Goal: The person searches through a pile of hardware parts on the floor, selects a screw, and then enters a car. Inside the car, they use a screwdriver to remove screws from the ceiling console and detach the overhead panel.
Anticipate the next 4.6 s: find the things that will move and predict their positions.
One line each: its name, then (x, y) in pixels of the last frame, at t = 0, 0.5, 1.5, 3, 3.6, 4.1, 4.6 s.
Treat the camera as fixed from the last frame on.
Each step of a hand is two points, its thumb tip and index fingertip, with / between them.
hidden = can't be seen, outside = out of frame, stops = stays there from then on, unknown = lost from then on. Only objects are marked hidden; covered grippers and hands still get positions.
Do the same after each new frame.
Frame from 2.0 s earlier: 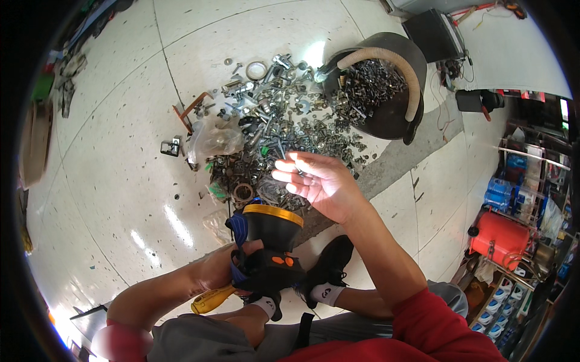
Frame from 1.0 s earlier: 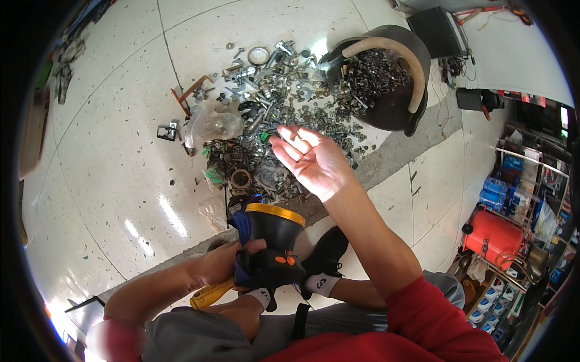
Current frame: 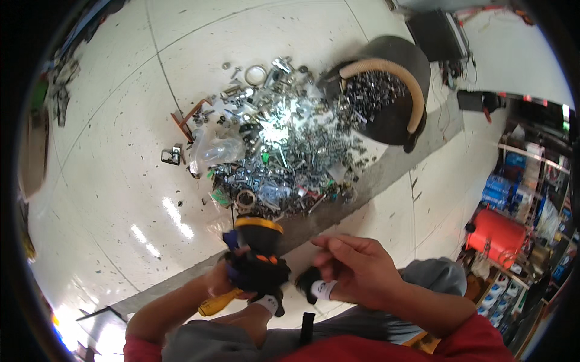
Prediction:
black and gold headlamp with blue strap: (257, 256) outside hidden hidden hidden hidden hidden
left hand: (249, 268)/(272, 259) outside unknown
right hand: (337, 241)/(317, 242) outside unknown

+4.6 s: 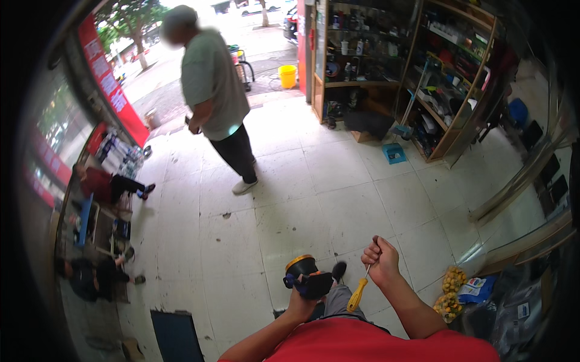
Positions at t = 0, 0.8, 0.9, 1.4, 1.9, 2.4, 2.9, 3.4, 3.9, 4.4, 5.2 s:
black and gold headlamp with blue strap: (307, 277) (292, 106) (291, 95) (275, 63) (252, 56) (255, 39) (253, 34) (258, 29) (255, 26) (258, 23) (260, 22)
yellow-handled screwdriver: (360, 290) (326, 99) (322, 87) (294, 55) (274, 41) (265, 36) (265, 29) (265, 29) (267, 25) (268, 24) (269, 20)
left hand: (325, 295)/(317, 277) (288, 103)/(299, 108) (288, 92)/(298, 97) (275, 62)/(279, 65) (250, 56)/(254, 56) (252, 37)/(257, 40) (250, 34)/(256, 34) (256, 29)/(260, 29) (254, 27)/(257, 26) (257, 24)/(260, 23) (259, 22)/(262, 22)
right hand: (378, 238)/(375, 242) (326, 84)/(324, 85) (324, 74)/(321, 74) (295, 48)/(294, 49) (273, 37)/(271, 38) (269, 32)/(267, 33) (267, 27)/(265, 27) (268, 27)/(266, 27) (266, 24)/(265, 25) (269, 23)/(268, 23) (270, 19)/(270, 20)

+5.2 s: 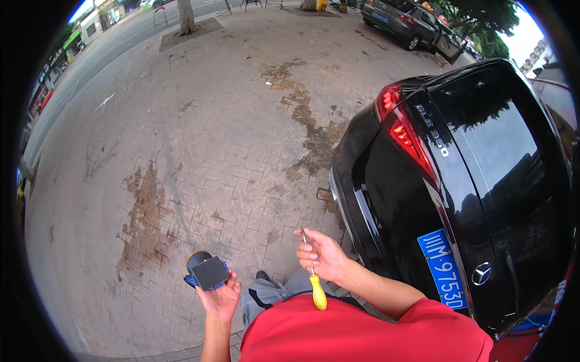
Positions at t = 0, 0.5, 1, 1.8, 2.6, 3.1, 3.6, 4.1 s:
black and gold headlamp with blue strap: (207, 270) (221, 110) (260, 45) (344, 28) (399, 32) (407, 31) (422, 34) (429, 36)
yellow-handled screwdriver: (316, 286) (287, 115) (310, 49) (374, 35) (412, 36) (423, 36) (432, 39) (437, 39)
left hand: (200, 272)/(220, 265) (213, 108)/(227, 108) (256, 43)/(266, 46) (342, 26)/(348, 29) (396, 29)/(400, 33) (406, 30)/(409, 32) (423, 33)/(423, 36) (430, 36)/(430, 37)
right hand: (308, 230)/(299, 234) (298, 89)/(292, 91) (323, 42)/(320, 42) (380, 32)/(379, 31) (419, 38)/(418, 37) (428, 37)/(427, 36) (436, 41)/(436, 40) (440, 40)/(439, 39)

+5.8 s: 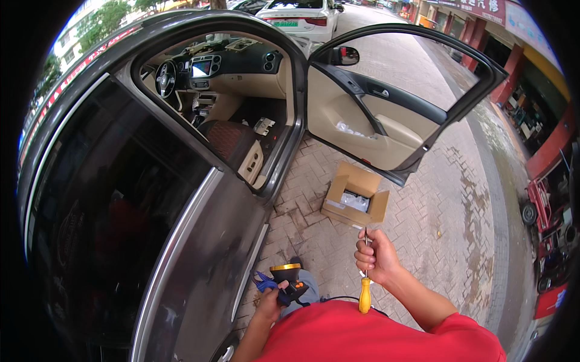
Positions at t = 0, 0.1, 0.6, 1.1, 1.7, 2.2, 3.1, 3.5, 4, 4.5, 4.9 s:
black and gold headlamp with blue strap: (286, 282) (284, 253) (258, 143) (248, 96) (235, 101) (197, 112) (167, 120) (158, 112) (158, 96) (173, 83) (186, 64)
yellow-handled screwdriver: (365, 290) (355, 246) (336, 126) (334, 109) (283, 130) (242, 113) (196, 92) (188, 91) (190, 66) (192, 52) (192, 46)
small dark screw: hidden hidden hidden hidden hidden hidden hidden hidden (184, 46) (181, 35) (179, 33)
left hand: (283, 283)/(287, 282) (277, 251)/(283, 253) (253, 146)/(260, 139) (242, 95)/(251, 95) (233, 97)/(235, 102) (194, 108)/(201, 112) (167, 118)/(169, 116) (158, 107)/(161, 104) (166, 88)/(170, 84) (174, 79)/(179, 76) (181, 71)/(186, 69)
right hand: (368, 232)/(363, 238) (357, 193)/(353, 199) (343, 99)/(340, 101) (344, 93)/(340, 94) (304, 129)/(302, 128) (259, 92)/(256, 93) (200, 71)/(199, 72) (190, 73)/(189, 74) (185, 47)/(184, 48) (181, 35)/(181, 37) (180, 32)/(179, 35)

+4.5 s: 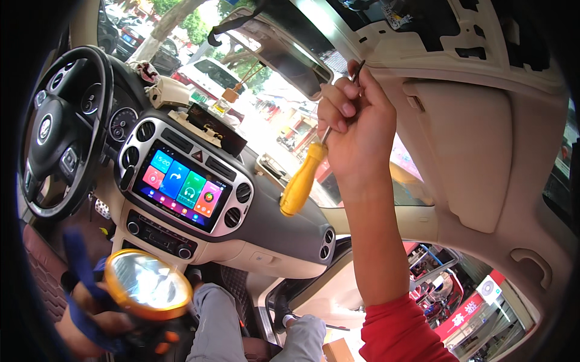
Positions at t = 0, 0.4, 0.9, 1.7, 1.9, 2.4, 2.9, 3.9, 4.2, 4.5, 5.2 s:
black and gold headlamp with blue strap: (145, 303) (283, 227) (306, 167) (289, 141) (309, 151) (321, 141) (313, 130) (276, 92) (272, 71) (265, 60) (220, 84)
yellow-handled screwdriver: (308, 170) (322, 141) (299, 150) (302, 150) (303, 150) hidden hidden (314, 115) (311, 177) hidden hidden
small dark screw: (361, 65) (371, 57) (370, 55) hidden hidden hidden (415, 103) hidden hidden hidden hidden
left hand: (164, 293)/(175, 256) (226, 252)/(231, 231) (258, 166)/(270, 174) (237, 135)/(238, 152) (252, 148)/(251, 163) (269, 139)/(268, 154) (255, 110)/(290, 134) (207, 85)/(256, 97) (197, 67)/(256, 69) (213, 63)/(239, 77) (164, 134)/(184, 113)
right hand: (366, 70)/(353, 70) (379, 60)/(366, 56) (380, 56)/(361, 57) (376, 70)/(354, 71) (383, 83)/(361, 83) (402, 100)/(378, 95) (400, 103)/(390, 103) (348, 117)/(348, 113) (339, 113)/(336, 108) (342, 90)/(340, 88) (350, 68)/(349, 64)

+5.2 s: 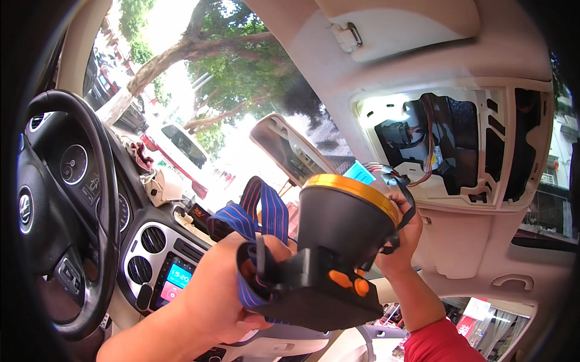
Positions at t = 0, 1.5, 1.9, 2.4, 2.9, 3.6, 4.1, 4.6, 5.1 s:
black and gold headlamp with blue strap: (331, 253) (360, 280) (358, 277) (380, 256) (396, 256) (410, 277) (402, 279) (364, 295) outside
yellow-handled screwdriver: hidden (391, 279) (391, 286) hidden hidden hidden hidden hidden (372, 324)
small dark screw: hidden (407, 227) (402, 242) hidden hidden hidden hidden hidden hidden
left hand: (273, 303)/(281, 275) (350, 339)/(338, 297) (347, 338)/(331, 285) (360, 311)/(343, 269) (337, 256)/(370, 272) (363, 278)/(372, 302) (359, 281)/(367, 295) (308, 293)/(341, 291) outside
right hand: (388, 203)/(386, 198) (404, 236)/(400, 237) (400, 250)/(397, 252) (384, 271)/(386, 271) (388, 270)/(393, 265) (394, 268)/(398, 261) (387, 267)/(395, 258) (368, 270)/(366, 268) (364, 273)/(360, 272)

